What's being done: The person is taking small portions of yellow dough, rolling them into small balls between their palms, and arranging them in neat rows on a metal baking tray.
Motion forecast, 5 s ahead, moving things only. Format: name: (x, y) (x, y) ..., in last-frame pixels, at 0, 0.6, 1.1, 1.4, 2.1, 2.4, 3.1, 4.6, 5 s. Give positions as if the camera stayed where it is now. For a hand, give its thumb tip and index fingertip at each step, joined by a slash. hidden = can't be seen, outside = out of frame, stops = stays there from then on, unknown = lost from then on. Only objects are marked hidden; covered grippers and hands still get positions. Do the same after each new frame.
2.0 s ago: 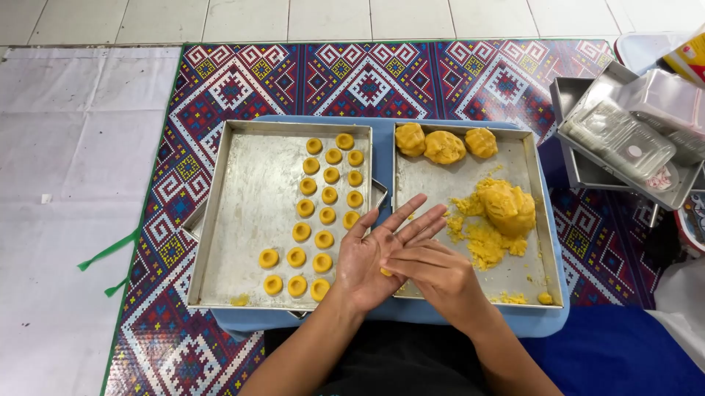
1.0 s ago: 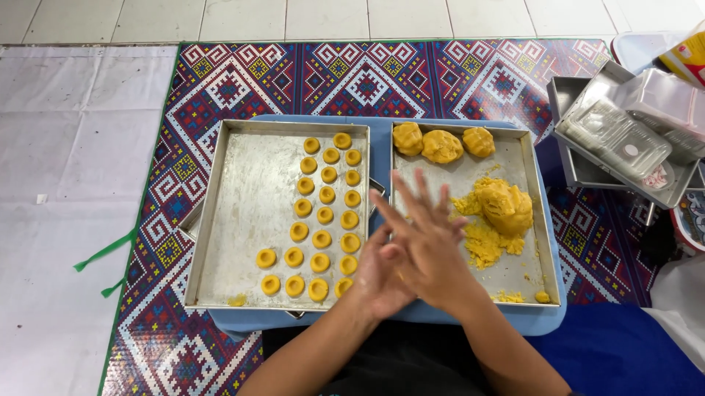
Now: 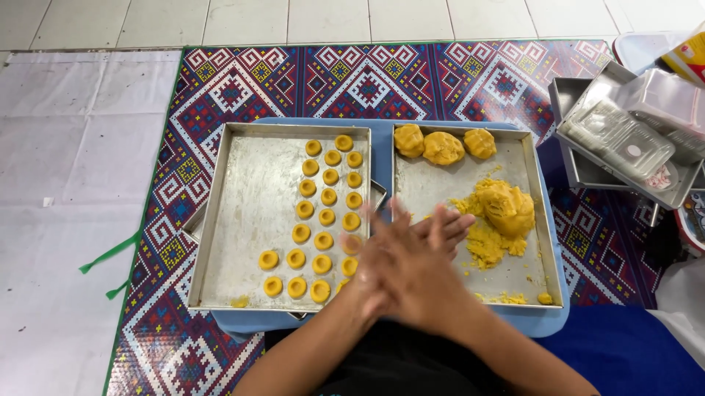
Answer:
small yellow dough piece: hidden hidden hidden hidden (383, 259) (405, 234) (378, 257) (294, 252) (273, 237)
left hand: (418, 223)/(469, 224) (410, 231)/(461, 224) (410, 213)/(461, 207) (394, 230)/(466, 223) (380, 204)/(430, 196) (374, 204)/(427, 194) (379, 204)/(422, 188) (266, 195)/(303, 164) (219, 246)/(240, 228)
right hand: (356, 313)/(343, 238) (357, 334)/(340, 241) (356, 353)/(327, 271) (347, 347)/(324, 256) (392, 270)/(376, 246) (407, 245)/(405, 215) (388, 265)/(383, 247) (299, 245)/(286, 241) (275, 231)/(269, 229)

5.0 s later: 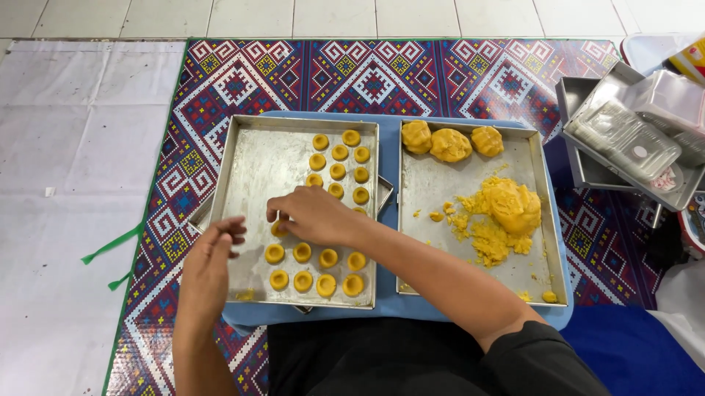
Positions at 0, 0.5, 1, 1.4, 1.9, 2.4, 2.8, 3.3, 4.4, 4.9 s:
small yellow dough piece: hidden hidden hidden hidden hidden hidden (514, 178) hidden (404, 241) (406, 233)
left hand: (225, 237)/(245, 220) (256, 255)/(269, 243) (258, 256)/(276, 243) (275, 264)/(273, 254) (264, 250)/(259, 222) (335, 242)/(342, 213) (367, 237)/(382, 212) (386, 194)/(427, 178) (408, 206)/(438, 192) (407, 196)/(441, 180)
right hand: (280, 224)/(274, 221) (296, 217)/(280, 223) (299, 213)/(271, 218) (310, 206)/(285, 201) (500, 187)/(505, 163) (506, 198)/(491, 185) (525, 177)/(518, 153) (391, 246)/(373, 223) (492, 190)/(492, 166) (395, 262)/(397, 206)

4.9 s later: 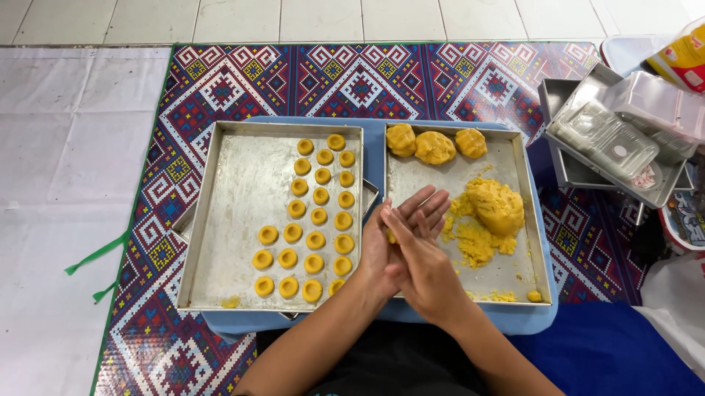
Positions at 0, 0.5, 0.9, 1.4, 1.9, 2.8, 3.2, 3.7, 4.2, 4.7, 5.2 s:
small yellow dough piece: (391, 235) (402, 242) (401, 242) (400, 240) (397, 249) (390, 267) (392, 261) (384, 257) (390, 262) hidden hidden
left hand: (393, 199)/(425, 182) (403, 206)/(419, 201) (385, 196)/(432, 192) (383, 202)/(425, 189) (387, 203)/(425, 191) (401, 209)/(440, 204) (413, 213)/(429, 196) (395, 210)/(410, 191) (387, 210)/(417, 194) (404, 208)/(452, 213) (396, 210)/(448, 203)
right hand: (380, 265)/(381, 209) (498, 204)/(512, 173) (403, 247)/(386, 226) (416, 245)/(393, 225) (396, 266)/(390, 238) (398, 271)/(391, 263) (399, 265)/(397, 255) (497, 205)/(507, 189) (503, 188)/(496, 182) (386, 243)/(383, 171) (344, 346)/(317, 270)

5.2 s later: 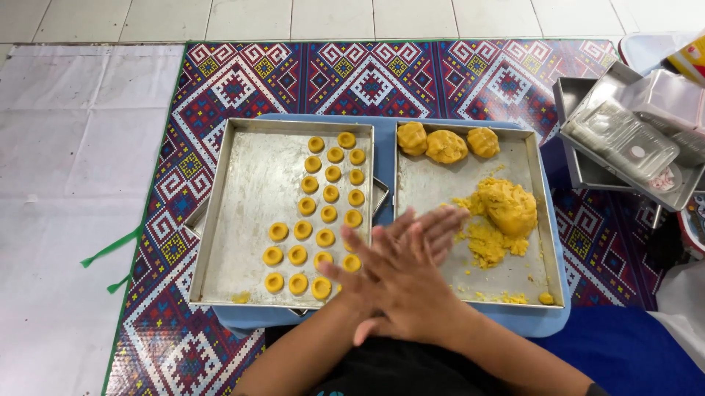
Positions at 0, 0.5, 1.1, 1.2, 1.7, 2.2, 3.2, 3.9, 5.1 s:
small yellow dough piece: hidden hidden (407, 250) (398, 249) (398, 258) (390, 252) (398, 263) (397, 264) hidden
left hand: (404, 212)/(456, 205) (422, 219)/(455, 218) (405, 209)/(447, 208) (397, 206)/(441, 201) (416, 218)/(434, 199) (401, 217)/(419, 198) (404, 219)/(438, 206) (405, 221)/(443, 212) (391, 210)/(445, 202)
right hand: (350, 346)/(324, 269) (400, 264)/(393, 178) (409, 248)/(394, 218) (407, 259)/(394, 238) (407, 260)/(400, 248) (488, 204)/(482, 197) (412, 269)/(401, 255) (399, 270)/(389, 253) (336, 332)/(322, 246)

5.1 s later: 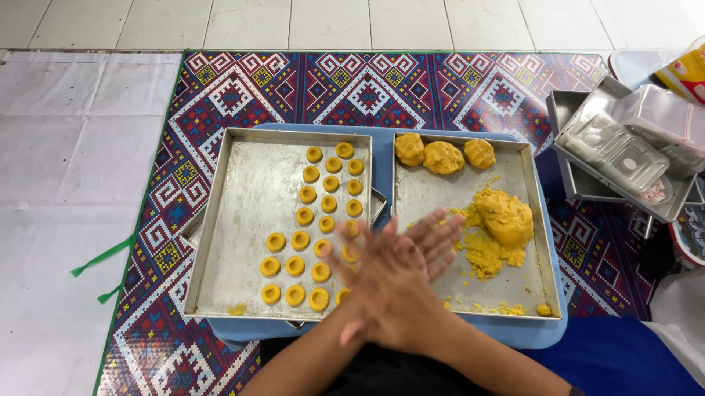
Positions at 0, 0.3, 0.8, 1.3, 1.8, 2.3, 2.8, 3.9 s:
left hand: (391, 218)/(445, 210) (397, 222)/(433, 210) (383, 209)/(429, 202) (373, 268)/(431, 212) (398, 225)/(440, 221) (388, 218)/(417, 227) (387, 212)/(435, 220) (384, 218)/(442, 216)
right hand: (336, 342)/(322, 255) (347, 316)/(331, 225) (345, 354)/(305, 274) (356, 250)/(353, 195) (329, 374)/(294, 296) (369, 249)/(370, 187) (340, 328)/(326, 230) (340, 321)/(328, 227)

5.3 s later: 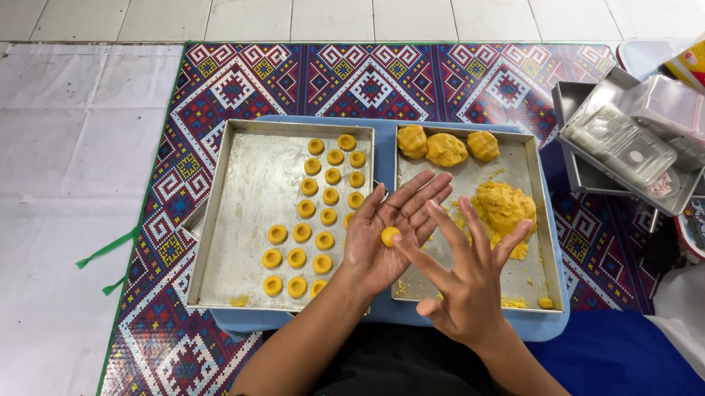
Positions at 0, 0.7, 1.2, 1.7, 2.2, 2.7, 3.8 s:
small yellow dough piece: (390, 236) (395, 245) (377, 249) (274, 220) (286, 216) stops
left hand: (386, 187)/(434, 173) (396, 196)/(440, 187) (359, 190)/(413, 185) (221, 205)/(252, 175) (183, 228)/(199, 190) (218, 223)/(236, 183) (375, 218)/(402, 193)
right hand: (421, 312)/(392, 240) (446, 277)/(392, 250) (390, 249)/(369, 231) (268, 216)/(258, 206) (282, 210)/(276, 208) (447, 165)/(424, 147) (523, 188)/(507, 165)

